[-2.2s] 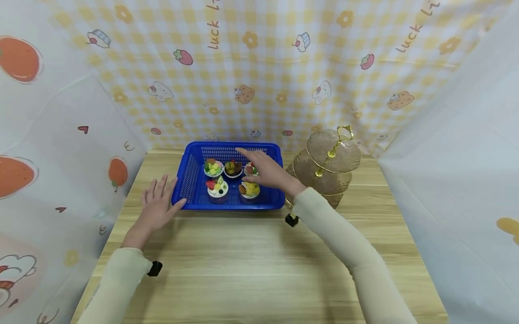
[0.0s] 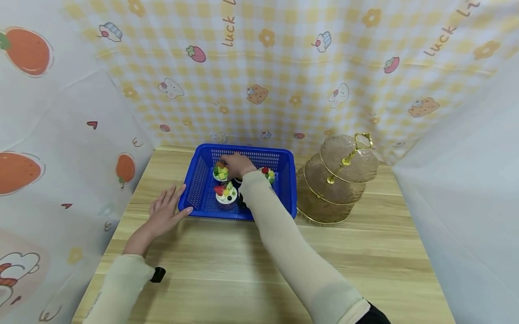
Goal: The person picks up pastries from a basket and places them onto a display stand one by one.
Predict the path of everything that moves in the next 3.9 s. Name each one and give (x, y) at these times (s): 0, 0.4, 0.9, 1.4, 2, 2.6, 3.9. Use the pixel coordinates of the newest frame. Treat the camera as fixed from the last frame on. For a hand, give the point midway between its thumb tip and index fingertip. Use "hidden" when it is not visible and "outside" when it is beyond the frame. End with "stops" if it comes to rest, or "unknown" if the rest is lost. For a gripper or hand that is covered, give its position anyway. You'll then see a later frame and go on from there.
cupcake with green, yellow and pink toppings: (221, 173) (221, 172) (221, 170) (221, 155) (267, 164) (342, 152) (339, 151)
right hand: (219, 172) (217, 173) (219, 171) (218, 153) (262, 162) (341, 157) (336, 157)

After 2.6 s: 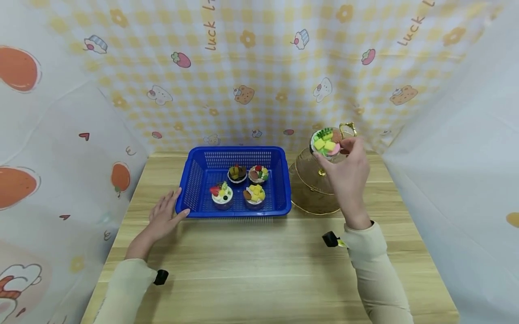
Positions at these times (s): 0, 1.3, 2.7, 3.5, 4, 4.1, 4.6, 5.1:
right hand: (326, 148) (322, 148) (278, 167) (230, 168) stops

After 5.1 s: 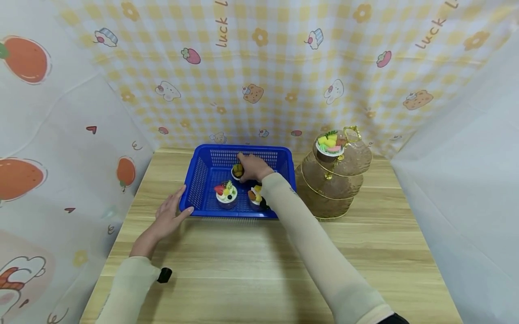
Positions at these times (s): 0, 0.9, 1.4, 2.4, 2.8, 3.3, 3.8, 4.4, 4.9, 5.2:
chocolate cupcake with orange slices: (240, 172) (242, 164) (270, 177) (368, 160) (365, 154) stops
right hand: (233, 170) (235, 163) (265, 174) (371, 155) (367, 148) (365, 147) (364, 147) (375, 146) (374, 165) (331, 184)

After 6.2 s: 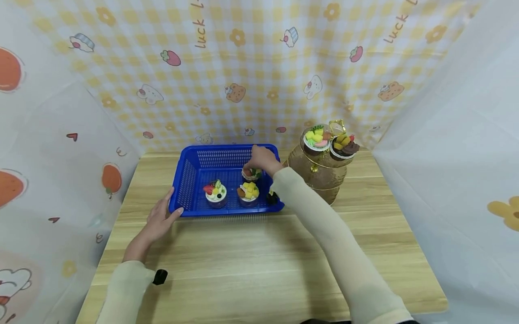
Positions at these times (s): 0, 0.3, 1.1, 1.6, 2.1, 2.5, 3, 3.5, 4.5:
cupcake with red berry and brown biscuit: (252, 172) (252, 172) (249, 174) (248, 172) (246, 165) (248, 163) (273, 171) (308, 178) (307, 167)
right hand: (245, 164) (243, 170) (243, 174) (244, 162) (242, 157) (243, 160) (268, 171) (303, 178) (303, 163)

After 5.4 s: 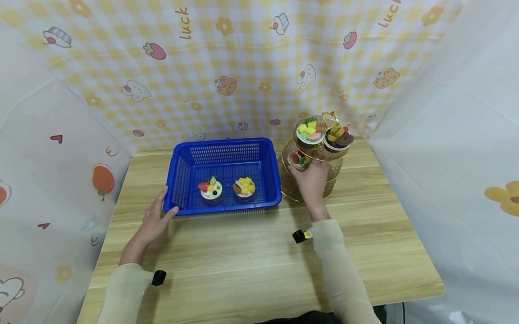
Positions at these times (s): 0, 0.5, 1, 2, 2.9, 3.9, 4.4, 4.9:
white cupcake with strawberry and blueberry: (211, 190) (211, 190) (211, 190) (211, 190) (210, 191) (206, 172) (219, 160) (260, 179)
right hand: (298, 158) (294, 176) (239, 170) (204, 185) (203, 190) (201, 174) (213, 162) (256, 180)

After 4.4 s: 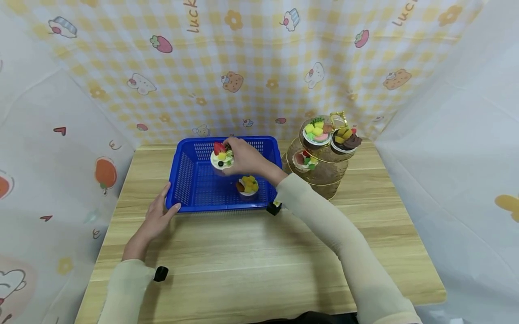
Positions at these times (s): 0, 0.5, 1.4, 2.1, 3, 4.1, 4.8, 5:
white cupcake with strawberry and blueberry: (223, 158) (265, 179) (356, 179) (346, 168) (336, 163) stops
right hand: (217, 160) (260, 180) (352, 180) (343, 166) (330, 161) (341, 172) (266, 187) (249, 185)

